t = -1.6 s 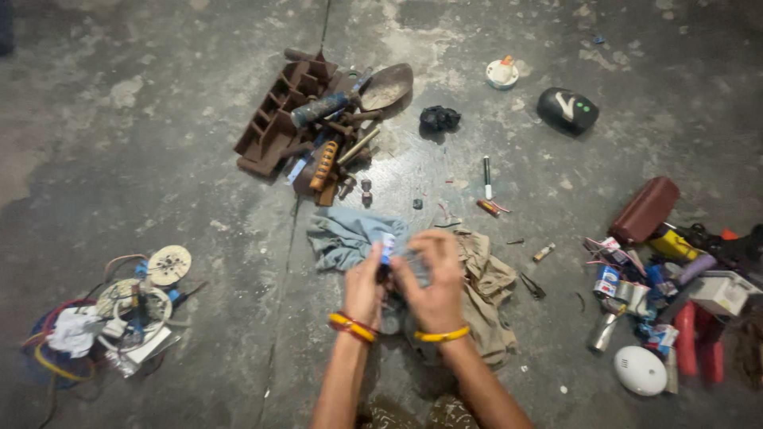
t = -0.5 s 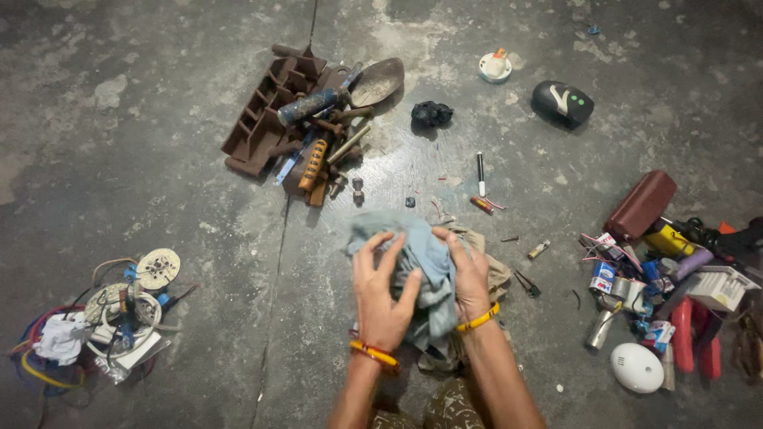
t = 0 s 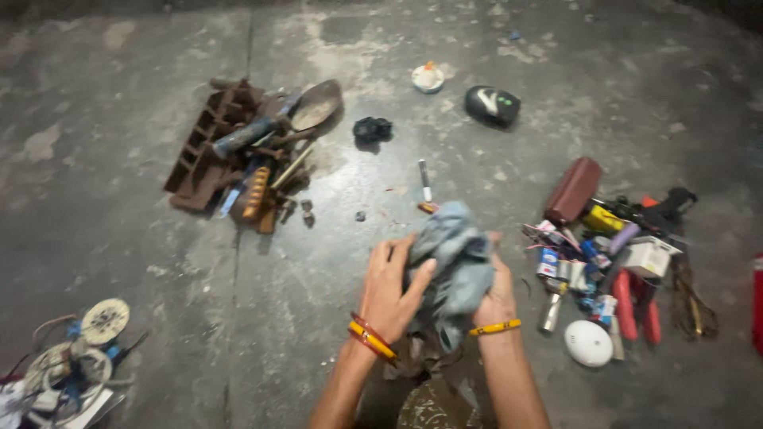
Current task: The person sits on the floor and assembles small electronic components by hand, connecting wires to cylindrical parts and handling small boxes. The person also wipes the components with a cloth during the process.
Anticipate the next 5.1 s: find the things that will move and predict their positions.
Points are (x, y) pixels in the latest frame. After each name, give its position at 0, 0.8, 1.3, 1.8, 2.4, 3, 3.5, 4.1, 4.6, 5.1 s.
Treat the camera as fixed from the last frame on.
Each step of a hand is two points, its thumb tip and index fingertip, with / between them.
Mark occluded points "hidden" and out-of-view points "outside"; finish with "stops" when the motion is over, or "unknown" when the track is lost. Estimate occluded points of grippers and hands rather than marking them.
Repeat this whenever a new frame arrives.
light blue cloth: (453, 268) (356, 256) (218, 269) (184, 261) (262, 271) (275, 262) stops
beige cloth: (423, 352) (423, 352) (376, 296) (296, 270) (241, 234) stops
small cream cylindrical part: (489, 243) (489, 243) (489, 243) (489, 243) (489, 243) (489, 243) (489, 243) (487, 256) (476, 238) (424, 240)
black angled connector: hidden hidden hidden hidden (427, 369) (427, 369) (427, 369) (427, 369) (407, 311) (389, 257)
small dark screw: (462, 237) (462, 237) (462, 237) (462, 237) (462, 237) (456, 230) (382, 207) (321, 222) stops
left hand: (431, 265)/(414, 234) (329, 258)/(336, 224) (189, 283)/(175, 251) (207, 279)/(190, 249) (322, 235)/(312, 215) (294, 210)/(275, 201) (358, 230)/(356, 213) (398, 280)/(387, 274) (439, 346)/(418, 333) (379, 259)/(382, 244)
right hand: (487, 236)/(469, 230) (427, 241)/(443, 227) (392, 228)/(379, 233) (344, 238)/(345, 228) (475, 277)/(487, 267) (461, 234)/(465, 228) (391, 212)/(393, 197) (488, 261)/(491, 243) (458, 285)/(472, 260) (446, 247)/(444, 222)

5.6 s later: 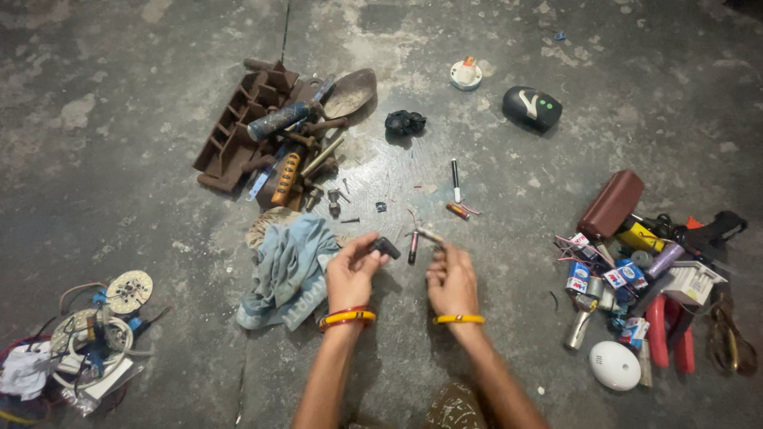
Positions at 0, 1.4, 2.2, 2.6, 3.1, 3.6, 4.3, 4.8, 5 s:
light blue cloth: (286, 272) (424, 346) (551, 260) stops
beige cloth: (268, 224) (268, 224) (351, 252) (355, 252) (423, 286) (455, 295) (448, 295) (414, 287) (409, 286)
orange cylindrical battery: (458, 211) (458, 211) (458, 211) (437, 258) (446, 236) stops
small cream cylindrical part: (430, 236) (419, 212) stops
black angled connector: (385, 247) (407, 225) (407, 225) (407, 225) (407, 225) (403, 230) (424, 235) hidden hidden
left hand: (377, 253)/(376, 235) (446, 293)/(432, 290) (328, 260)/(314, 236) (336, 262)/(329, 247) (413, 259)/(410, 256) (413, 252)/(408, 244) (425, 254)/(418, 247) (433, 260)/(429, 286) (430, 262)/(428, 282)
right hand: (436, 270)/(441, 242) (444, 259)/(412, 281) (458, 281)/(466, 263) (438, 265)/(445, 255) (446, 256)/(422, 247) (488, 261)/(478, 253) (475, 261)/(472, 244) (445, 290)/(444, 275) (433, 290)/(443, 280)

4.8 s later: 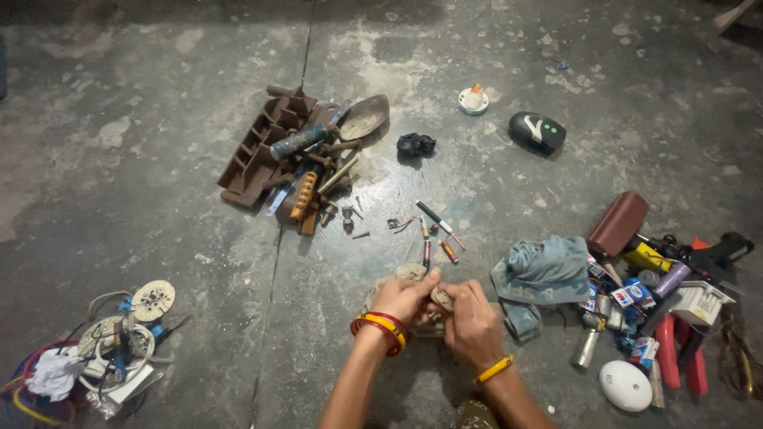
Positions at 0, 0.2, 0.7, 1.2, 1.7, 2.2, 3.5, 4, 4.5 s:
light blue cloth: (542, 274) (542, 274) (542, 274) (542, 274) (542, 274) (542, 274) (500, 250) (479, 324) (522, 316)
beige cloth: (417, 298) (413, 297) (424, 315) (424, 320) (424, 323) (420, 325) (400, 312) stops
black angled connector: hidden hidden hidden (427, 265) (429, 270) hidden hidden (476, 276) (508, 266)
left hand: (436, 273)/(432, 299) (433, 276)/(432, 295) (427, 269)/(427, 270) (423, 270)/(426, 262) (424, 276)/(427, 266) (422, 285)/(420, 279) (460, 269)/(459, 260) (474, 284)/(477, 271) (502, 276)/(499, 249)
right hand: (447, 301)/(447, 287) (435, 301)/(445, 291) (435, 281)/(442, 295) (437, 271)/(436, 279) (439, 273)/(443, 285) (427, 275)/(431, 265) (484, 275)/(498, 258) (490, 256)/(479, 271) (530, 273)/(542, 258)

